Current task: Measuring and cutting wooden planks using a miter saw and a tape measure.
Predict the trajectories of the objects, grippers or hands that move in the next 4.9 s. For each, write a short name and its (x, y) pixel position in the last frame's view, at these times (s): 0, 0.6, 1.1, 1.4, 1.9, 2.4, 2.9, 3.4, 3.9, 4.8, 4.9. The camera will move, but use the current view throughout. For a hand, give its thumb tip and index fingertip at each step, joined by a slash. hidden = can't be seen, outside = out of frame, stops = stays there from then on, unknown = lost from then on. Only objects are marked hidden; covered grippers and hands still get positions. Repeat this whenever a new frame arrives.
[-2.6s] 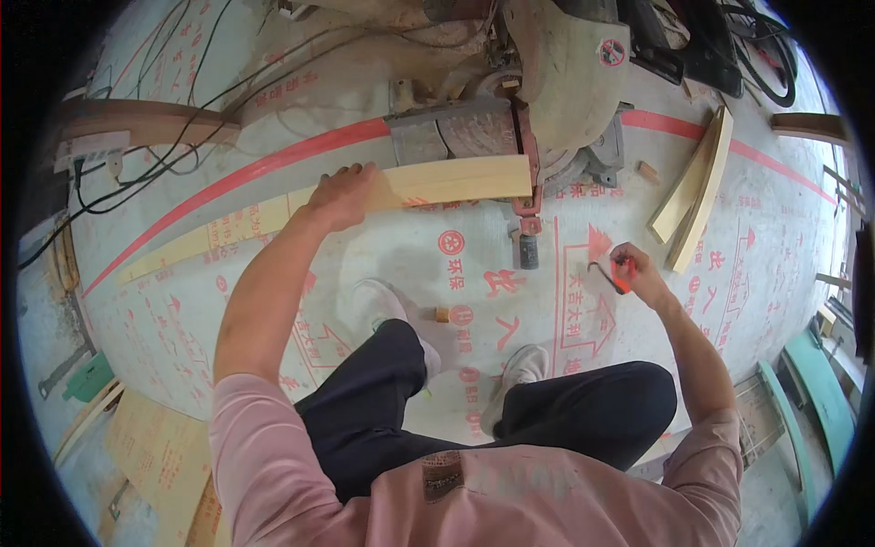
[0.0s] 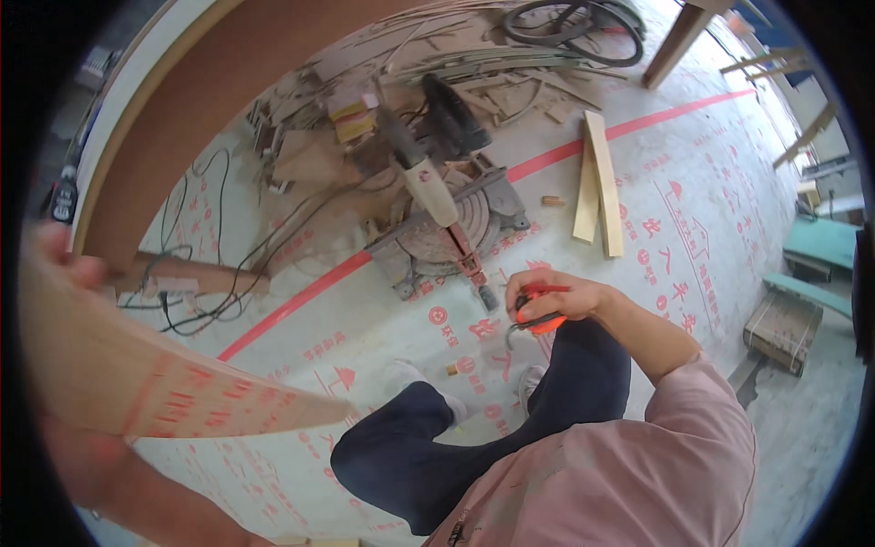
long pale wooden plank: (150, 383) (538, 292) (442, 312) (418, 302) (393, 305) stops
orange tape measure: (541, 317) (682, 233) (485, 316) (466, 351) (454, 357) (428, 338) (456, 333) (502, 311) (534, 259) (482, 270) (481, 273)
red carpenter pencil: (547, 289) (717, 224) (505, 293) (485, 310) (451, 337) (442, 340) (467, 337) hidden hidden hidden (497, 267)
left hand: (38, 331)/(64, 247) (420, 379)/(409, 360) (402, 309)/(388, 330) (342, 319)/(338, 338) (351, 326)/(351, 328) (411, 318)/(436, 321) (442, 323)/(456, 329) (399, 329)/(407, 335) (333, 374)/(333, 371) (300, 365)/(304, 370) (306, 360)/(308, 364)
right hand: (520, 316)/(510, 310) (713, 214)/(678, 188) (475, 288)/(469, 294) (449, 327)/(451, 335) (436, 342)/(447, 348) (424, 338)/(427, 326) (452, 339)/(451, 328) (504, 312)/(507, 309) (557, 249)/(560, 249) (509, 261)/(510, 258) (493, 268)/(494, 264)

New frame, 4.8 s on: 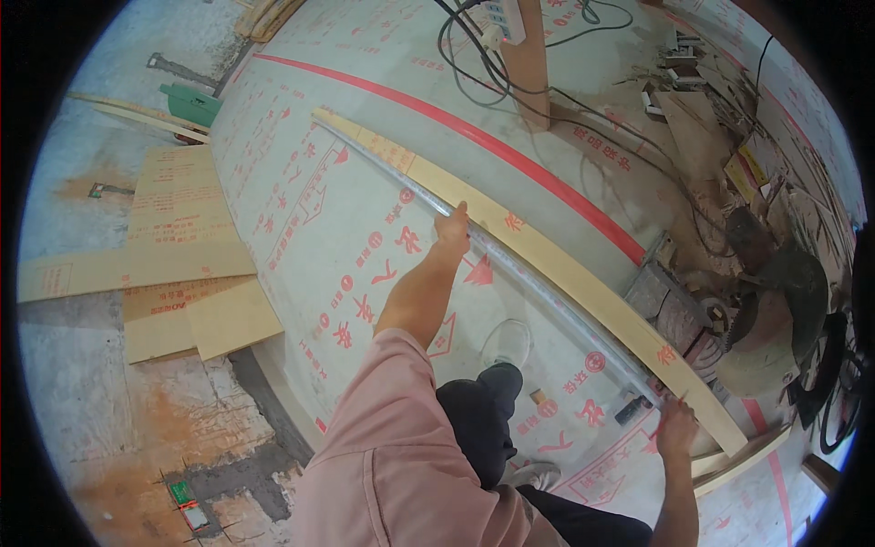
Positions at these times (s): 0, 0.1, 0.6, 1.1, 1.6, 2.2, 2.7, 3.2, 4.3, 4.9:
long pale wooden plank: (574, 279) (574, 279) (574, 279) (587, 295) (566, 256) (524, 239) (559, 255) stops
orange tape measure: (663, 403) (659, 401) (656, 387) (707, 422) (693, 396) (695, 406) (690, 398) (694, 397) (681, 398) (679, 398)
red carpenter pencil: hidden (661, 406) (651, 396) (704, 422) (678, 395) (691, 412) (694, 395) (717, 408) (718, 382) (717, 383)
left hand: (463, 201)/(458, 206) (473, 206)/(467, 208) (481, 209)/(479, 211) (576, 299)/(612, 282) (546, 235)/(567, 232) (467, 188)/(489, 179) (636, 413)/(633, 411) (690, 388)/(692, 399) (693, 384)/(694, 394) (691, 384)/(693, 390)
right hand: (668, 416)/(670, 415) (660, 404)/(663, 401) (652, 386)/(655, 389) (702, 412)/(711, 410) (690, 383)/(698, 378) (690, 403)/(695, 403) (693, 387)/(700, 390) (719, 386)/(714, 382) (697, 380)/(697, 382) (694, 382)/(695, 381)

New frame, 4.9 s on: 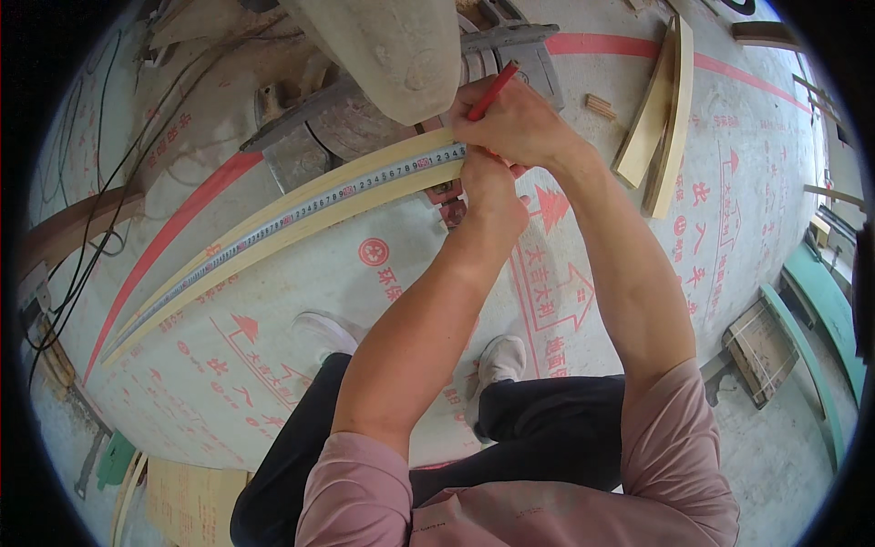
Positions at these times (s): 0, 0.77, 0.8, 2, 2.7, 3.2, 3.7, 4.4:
orange tape measure: (492, 155) (490, 151) (489, 150) (494, 133) (502, 122) (492, 132) (543, 192) (533, 267)
red carpenter pencil: (492, 92) (499, 99) (495, 99) (568, 127) (595, 192) (620, 200) (808, 358) (617, 362)
left hand: (479, 128)/(498, 123) (481, 127)/(498, 125) (480, 126)/(497, 124) (484, 124)/(502, 123) (483, 120)/(507, 122) (480, 137)/(514, 146) (233, 324)/(229, 285) (420, 313)/(443, 263)
right hand: (459, 135)/(465, 127) (463, 126)/(472, 126) (463, 125)/(471, 125) (482, 102)/(477, 97) (504, 136)/(494, 111) (498, 141)/(485, 113) (543, 210)/(540, 178) (542, 267)/(536, 257)

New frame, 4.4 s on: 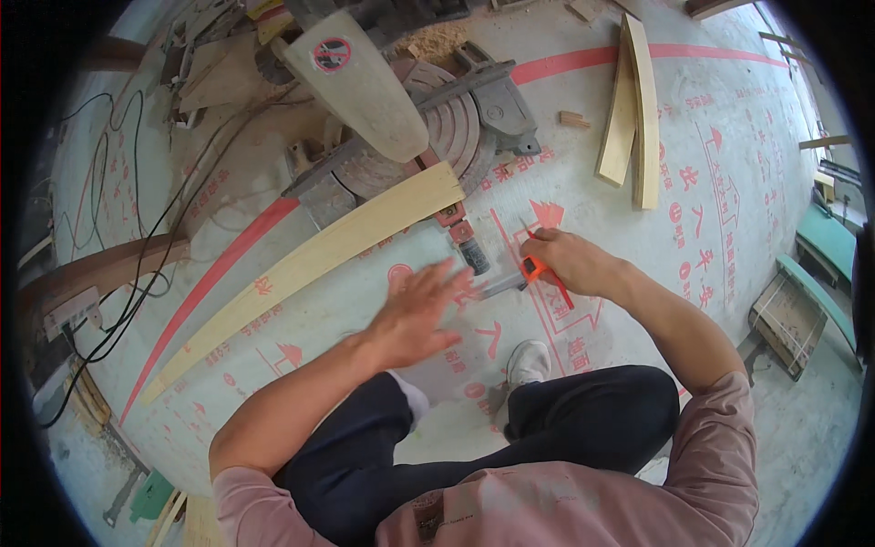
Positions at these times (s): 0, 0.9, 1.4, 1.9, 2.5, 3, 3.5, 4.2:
long pale wooden plank: (294, 269) (282, 262) (257, 238) (256, 239) (235, 232) (235, 249) stops
orange tape measure: (535, 267) (562, 210) (562, 210) (562, 210) (562, 210) (562, 210) (562, 210) hidden
red carpenter pencil: (558, 282) (426, 215) (358, 186) (358, 186) (358, 186) (358, 186) (358, 186) hidden
miter saw head with black handle: (349, 48) (349, 48) (349, 48) (349, 48) (349, 48) (349, 48) (349, 48) (351, 114)
left hand: (443, 317)/(457, 271) (285, 259)/(267, 287) (264, 237)/(242, 268) (265, 242)/(251, 270) (285, 222)/(267, 187) (365, 186)/(382, 146) (380, 169)/(394, 138) (382, 163)/(390, 144)
right hand: (545, 267)/(538, 259) (458, 181)/(470, 174) (431, 151)/(435, 156) (423, 145)/(430, 148) (422, 132)/(428, 126) (414, 144)/(428, 136) outside (524, 55)/(529, 35)

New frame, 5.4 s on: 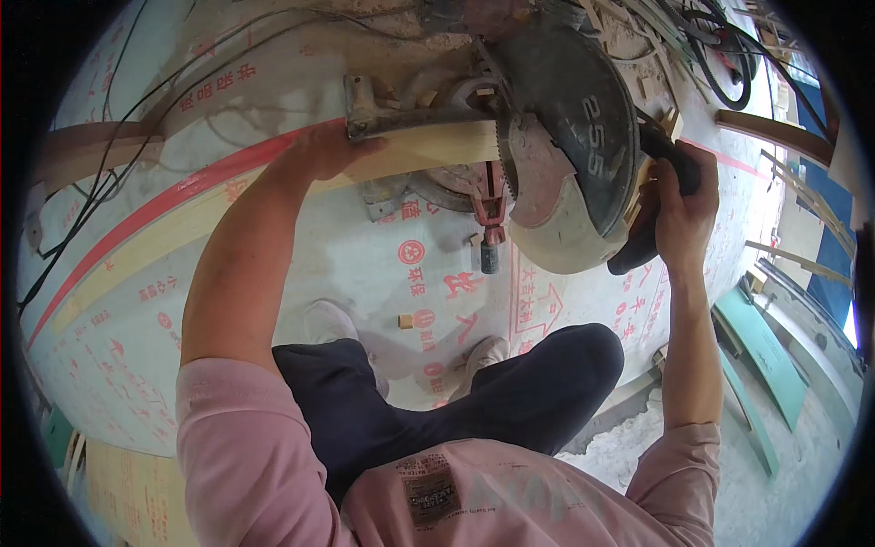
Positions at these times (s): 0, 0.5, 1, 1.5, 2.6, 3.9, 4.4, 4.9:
left hand: (389, 145)/(365, 134) (386, 147)/(364, 136) (388, 146)/(360, 138) (388, 146)/(366, 135) (389, 145)/(366, 137) (450, 138)/(444, 150) stops
right hand: (664, 162)/(672, 146) (659, 171)/(667, 155) (655, 175)/(665, 161) (657, 172)/(667, 158) (655, 174)/(667, 161) (710, 176)/(671, 148) (703, 181)/(668, 152) (711, 169)/(673, 144)

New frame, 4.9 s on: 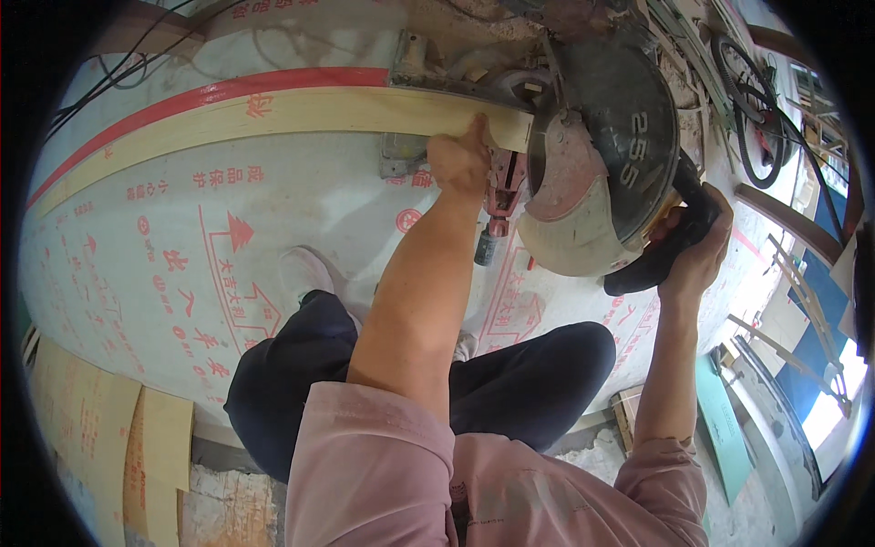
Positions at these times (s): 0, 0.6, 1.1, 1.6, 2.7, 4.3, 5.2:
long pale wooden plank: (301, 108) (303, 112) (302, 109) (304, 109) (302, 110) (311, 162) (319, 221)
orange tape measure: hidden hidden hidden hidden hidden (565, 260) (546, 321)
miter saw head with black handle: (608, 164) (605, 165) (602, 164) (602, 165) (595, 172) (627, 70) (627, 70)
left hand: (483, 120)/(473, 127) (481, 121)/(476, 127) (487, 118)/(478, 126) (485, 121)/(471, 125) (486, 119)/(469, 127) (457, 181)/(450, 189) (452, 245)/(450, 256)
right hand: (732, 218)/(700, 187) (734, 214)/(704, 185) (725, 224)/(694, 191) (721, 226)/(692, 192) (716, 229)/(692, 197) (625, 207)/(632, 193) (545, 304)/(536, 310)

